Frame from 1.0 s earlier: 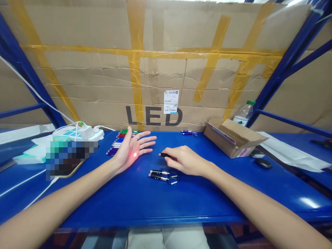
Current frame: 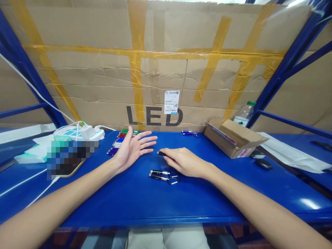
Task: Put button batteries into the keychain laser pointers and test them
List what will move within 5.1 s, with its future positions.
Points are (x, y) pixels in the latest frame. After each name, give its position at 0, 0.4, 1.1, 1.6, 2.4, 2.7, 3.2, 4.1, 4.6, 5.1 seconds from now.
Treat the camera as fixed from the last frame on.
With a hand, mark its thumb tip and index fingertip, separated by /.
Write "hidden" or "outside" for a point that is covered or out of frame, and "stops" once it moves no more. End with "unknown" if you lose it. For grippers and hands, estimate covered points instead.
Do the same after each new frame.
black keychain laser pointer: (164, 154) (164, 154) (163, 154) (163, 156) (163, 156) (163, 156) (165, 160) (161, 162) stops
black keychain laser pointer: (160, 172) (160, 172) (160, 172) (160, 172) (160, 172) (160, 172) (160, 172) (163, 153) (164, 157) (162, 158)
right hand: (165, 159)/(158, 156) (165, 159)/(158, 156) (164, 159)/(159, 156) (164, 160)/(159, 158) (164, 161)/(159, 158) (163, 160)/(163, 158) (166, 161)/(165, 159) (164, 157)/(159, 155) (163, 161)/(161, 163) (162, 161)/(159, 162)

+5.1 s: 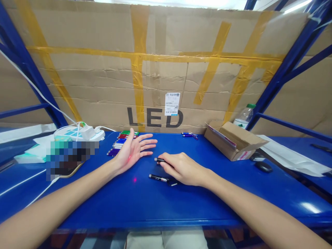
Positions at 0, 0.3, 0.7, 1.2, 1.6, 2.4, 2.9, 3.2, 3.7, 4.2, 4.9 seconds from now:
black keychain laser pointer: (162, 160) (163, 160) (162, 160) (162, 159) (161, 159) (163, 157) (162, 157) (163, 158) (165, 153) (164, 153) (165, 157)
right hand: (162, 163)/(159, 163) (163, 163)/(161, 164) (163, 163)/(160, 163) (162, 162)/(159, 161) (162, 162)/(159, 161) (164, 162)/(159, 160) (164, 162)/(161, 162) (164, 163)/(161, 163) (165, 156)/(163, 155) (165, 158)/(163, 157) (166, 160)/(167, 162)

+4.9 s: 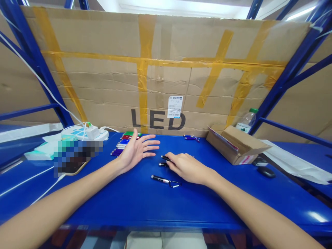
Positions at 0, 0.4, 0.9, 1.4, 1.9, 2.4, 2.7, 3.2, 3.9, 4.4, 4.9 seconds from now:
black keychain laser pointer: (167, 158) (167, 165) (163, 167) (163, 160) stops
black keychain laser pointer: (161, 180) (161, 180) (161, 180) (161, 180) (161, 160) (163, 158) (167, 158) (166, 161) (165, 163) (164, 164) (166, 161)
right hand: (168, 162)/(169, 164) (166, 169)/(164, 167) (169, 168)/(168, 166) (160, 191)/(164, 178) (165, 162)/(162, 163) (166, 159)/(161, 159) (167, 161)/(166, 158) (165, 164)/(162, 166) (165, 165)/(163, 166) (164, 167)/(165, 169) (166, 163)/(168, 166)

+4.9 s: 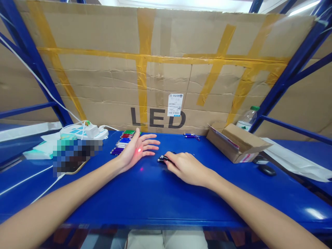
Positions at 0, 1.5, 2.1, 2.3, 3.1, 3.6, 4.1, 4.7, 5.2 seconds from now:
black keychain laser pointer: (166, 159) (165, 161) (168, 156) (165, 163) (162, 162) (162, 163) (163, 165) (162, 162) (162, 162)
right hand: (166, 161)/(169, 164) (166, 164)/(167, 166) (168, 159)/(169, 162) (165, 167)/(164, 169) (167, 165)/(163, 165) (166, 167)/(163, 167) (165, 169)/(160, 168) (166, 166)/(162, 164) (166, 167)/(167, 165)

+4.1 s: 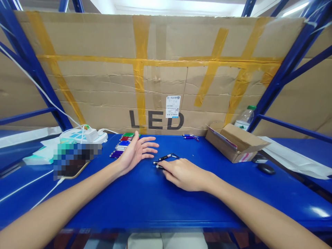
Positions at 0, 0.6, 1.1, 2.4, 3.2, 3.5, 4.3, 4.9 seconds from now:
black keychain laser pointer: (167, 157) (167, 157) (167, 157) (167, 157) (160, 163) (162, 163) (165, 159) (164, 159)
right hand: (164, 171)/(159, 170) (165, 167)/(161, 166) (165, 169)/(166, 167) (162, 170)/(162, 157) (164, 170)/(155, 168) (164, 171)/(159, 165) (169, 165)/(167, 162) (168, 164)/(164, 163)

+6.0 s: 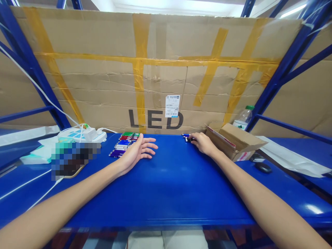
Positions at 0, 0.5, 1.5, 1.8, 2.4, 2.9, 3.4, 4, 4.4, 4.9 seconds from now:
left hand: (144, 132)/(156, 141) (144, 132)/(156, 140) (158, 164)/(159, 161) (157, 165)/(158, 161) (157, 165)/(159, 161) (157, 165)/(159, 161) (157, 165)/(159, 161) (114, 147)/(119, 149) (111, 155)/(119, 150) (113, 156)/(118, 153)
right hand: (192, 141)/(189, 140) (191, 141)/(187, 140) (183, 147)/(181, 147) stops

